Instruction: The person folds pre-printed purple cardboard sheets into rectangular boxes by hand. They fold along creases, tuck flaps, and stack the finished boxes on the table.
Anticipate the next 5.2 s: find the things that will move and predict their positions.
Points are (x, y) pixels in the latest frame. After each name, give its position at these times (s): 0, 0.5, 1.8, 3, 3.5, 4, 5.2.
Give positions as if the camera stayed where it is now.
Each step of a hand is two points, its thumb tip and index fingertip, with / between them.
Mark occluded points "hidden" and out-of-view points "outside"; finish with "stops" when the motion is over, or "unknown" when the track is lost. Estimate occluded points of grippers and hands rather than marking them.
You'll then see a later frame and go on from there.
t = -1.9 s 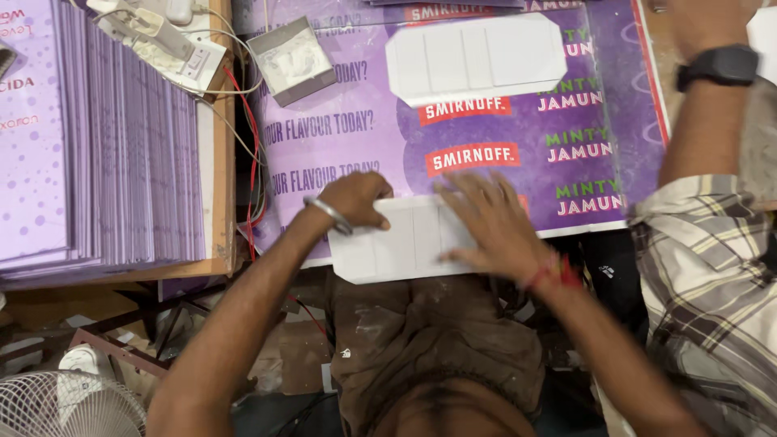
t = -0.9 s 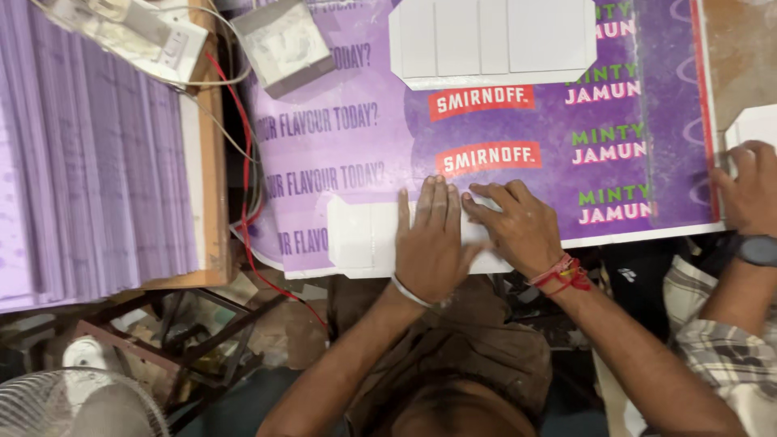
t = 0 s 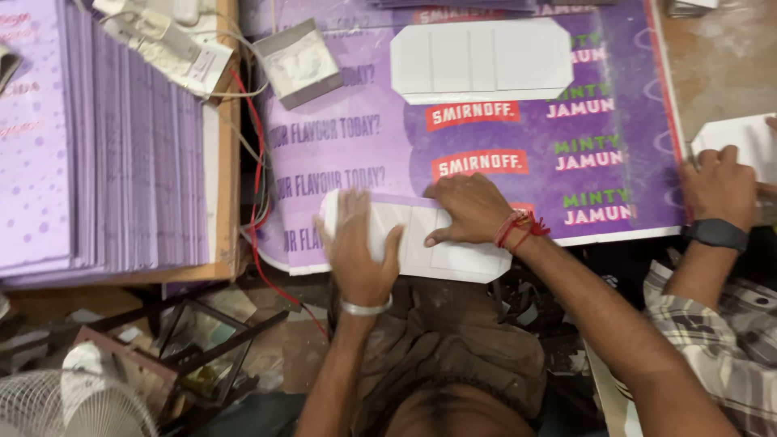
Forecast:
white card blank with purple edges: (416, 237) (441, 201) (416, 220) (432, 216) (421, 243) stops
left hand: (399, 229)/(362, 198) (398, 258)/(393, 229) (447, 235)/(408, 190) (478, 319)/(456, 260) (391, 213)/(379, 175) (389, 200)/(391, 129) (385, 195)/(406, 131)
right hand: (430, 245)/(434, 196) (471, 219)/(481, 177) (452, 226)/(443, 199) (477, 225)/(468, 211) (461, 241)/(458, 234) (447, 191)/(457, 168) (441, 193)/(453, 162)

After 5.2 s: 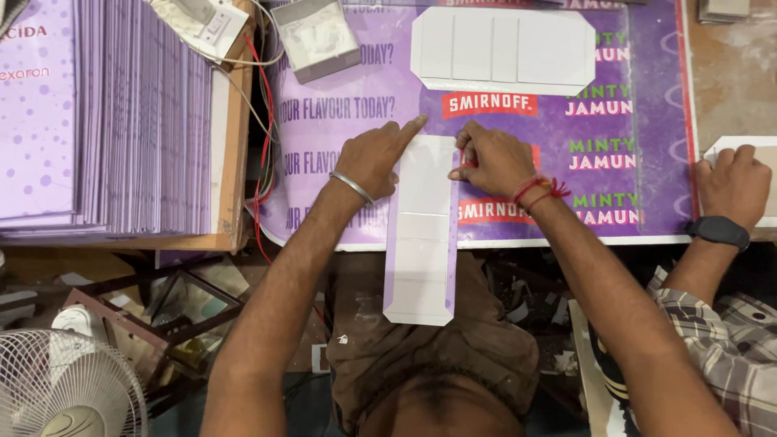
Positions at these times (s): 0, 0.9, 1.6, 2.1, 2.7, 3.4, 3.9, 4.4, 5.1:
white card blank with purple edges: (422, 228) (424, 226) (429, 235) (428, 255) (431, 215) (433, 216) (436, 229) (431, 223) (426, 228)
left hand: (393, 176)/(422, 111) (403, 181)/(400, 145) (405, 191)/(379, 161) (388, 242)/(400, 216) (427, 202)/(416, 165) (409, 178)/(405, 110) (407, 179)/(413, 110) (410, 184)/(402, 154) (449, 205)/(423, 140)
right hand: (450, 179)/(465, 149) (445, 177)/(452, 148) (449, 173)/(451, 159) (464, 194)/(458, 166) (467, 227)/(474, 223) (457, 171)/(468, 147) (458, 177)/(472, 151) (452, 184)/(454, 143) (449, 173)/(444, 161)

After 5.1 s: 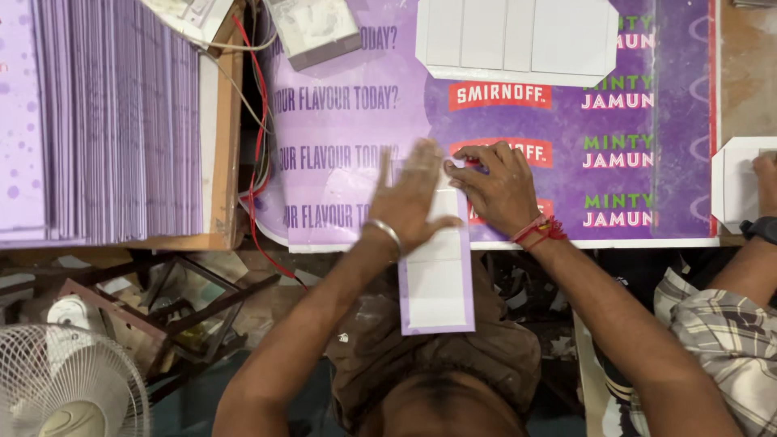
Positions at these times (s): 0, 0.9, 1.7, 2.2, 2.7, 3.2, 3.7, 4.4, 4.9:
white card blank with purple edges: (433, 245) (461, 275) outside outside hidden hidden hidden hidden hidden
white card blank with purple edges: (516, 36) (516, 36) (516, 36) (521, 60) (477, 269) (476, 268) (465, 242) (462, 211) (452, 210)
left hand: (457, 218)/(431, 150) (443, 298)/(428, 264) (436, 176)/(424, 161) (429, 167)/(416, 155) (436, 216)/(416, 193) (438, 259)/(419, 209) (419, 225)/(414, 196) (417, 205)/(406, 188) (455, 220)/(391, 169)
right hand: (458, 185)/(452, 172) (476, 227)/(510, 179) outside (479, 130)/(515, 55) (453, 317)/(464, 263) (451, 309)/(456, 268) (487, 237)/(485, 193) (501, 191)/(474, 166) (498, 197)/(472, 181)

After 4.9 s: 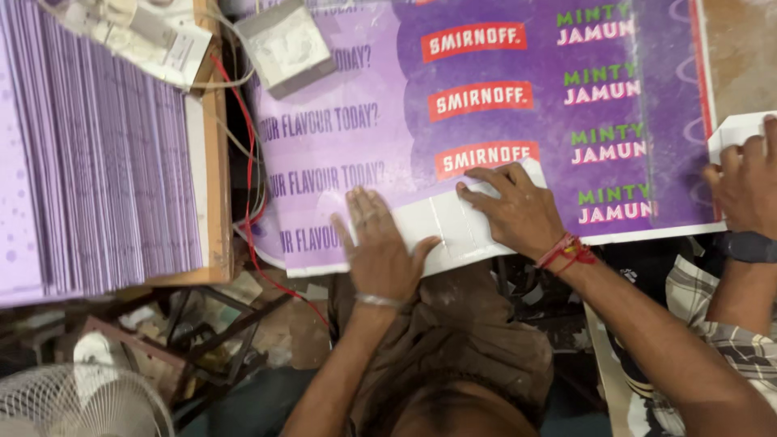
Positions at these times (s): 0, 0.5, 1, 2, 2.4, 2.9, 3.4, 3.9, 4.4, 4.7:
white card blank with purple edges: (439, 225) (453, 229) (475, 194) (432, 218) (429, 215) (418, 251) (416, 243) (415, 240) (420, 255) (416, 262)
left hand: (446, 233)/(379, 187) (400, 273)/(376, 250) (420, 268)/(417, 235) (467, 236)/(415, 188) (439, 232)/(381, 195) (393, 243)/(389, 216) (367, 210)/(334, 151) (364, 202)/(330, 146) (379, 211)/(324, 167) (379, 211)/(362, 181)
right hand: (490, 206)/(462, 192) (467, 236)/(464, 180) (506, 239)/(536, 178) (465, 216)/(453, 186) (460, 217)/(454, 185) (458, 255)/(458, 250) (422, 193)/(417, 157) (420, 190)/(415, 148) (425, 200)/(428, 166) (430, 220)/(423, 156)

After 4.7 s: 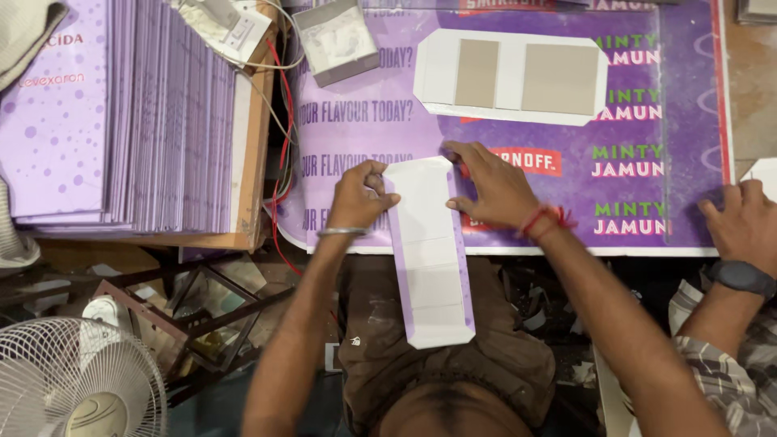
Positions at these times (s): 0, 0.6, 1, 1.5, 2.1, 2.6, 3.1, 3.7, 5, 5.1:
white card blank with purple edges: (429, 250) (429, 255) (432, 253) (430, 264) (424, 236) (407, 236) (401, 225) (403, 220) (425, 245) (422, 242)
left hand: (398, 197)/(385, 167) (406, 202)/(390, 185) (400, 224)/(375, 202) (391, 249)/(409, 225) (395, 199)/(386, 169) (393, 196)/(368, 128) (390, 191)/(348, 125) (390, 189)/(346, 125) (389, 197)/(385, 171) (388, 198)/(383, 178)
right hand: (447, 206)/(446, 145) (445, 202)/(439, 181) (446, 201)/(442, 186) (474, 221)/(476, 194) (477, 279)/(485, 285) (436, 196)/(445, 159) (433, 193)/(441, 155) (433, 192)/(441, 153) (439, 203)/(429, 164) (439, 203)/(428, 171)

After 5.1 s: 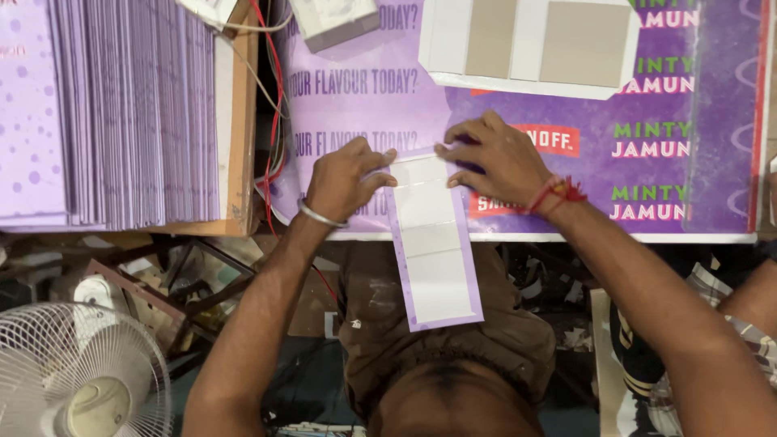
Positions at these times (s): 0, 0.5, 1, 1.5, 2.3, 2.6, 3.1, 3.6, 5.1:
white card blank with purple edges: (435, 238) (433, 236) (433, 258) (517, 259) outside outside outside outside hidden
white card blank with brown panels: (528, 42) (528, 42) (528, 42) (528, 42) (528, 42) (528, 42) (509, 157) (515, 262) (479, 215)
left hand: (395, 184)/(390, 162) (453, 210)/(417, 134) (397, 300)/(380, 276) (441, 254)/(440, 229) (431, 168)/(417, 164) (434, 176)/(418, 169) (416, 171)/(404, 167) (420, 197)/(408, 170) (422, 196)/(428, 170)
right hand: (449, 190)/(438, 155) (458, 179)/(447, 159) (460, 185)/(445, 165) (541, 230)/(536, 203) outside outside (463, 229)/(493, 157) (515, 297)/(504, 275) (501, 215)/(500, 161)

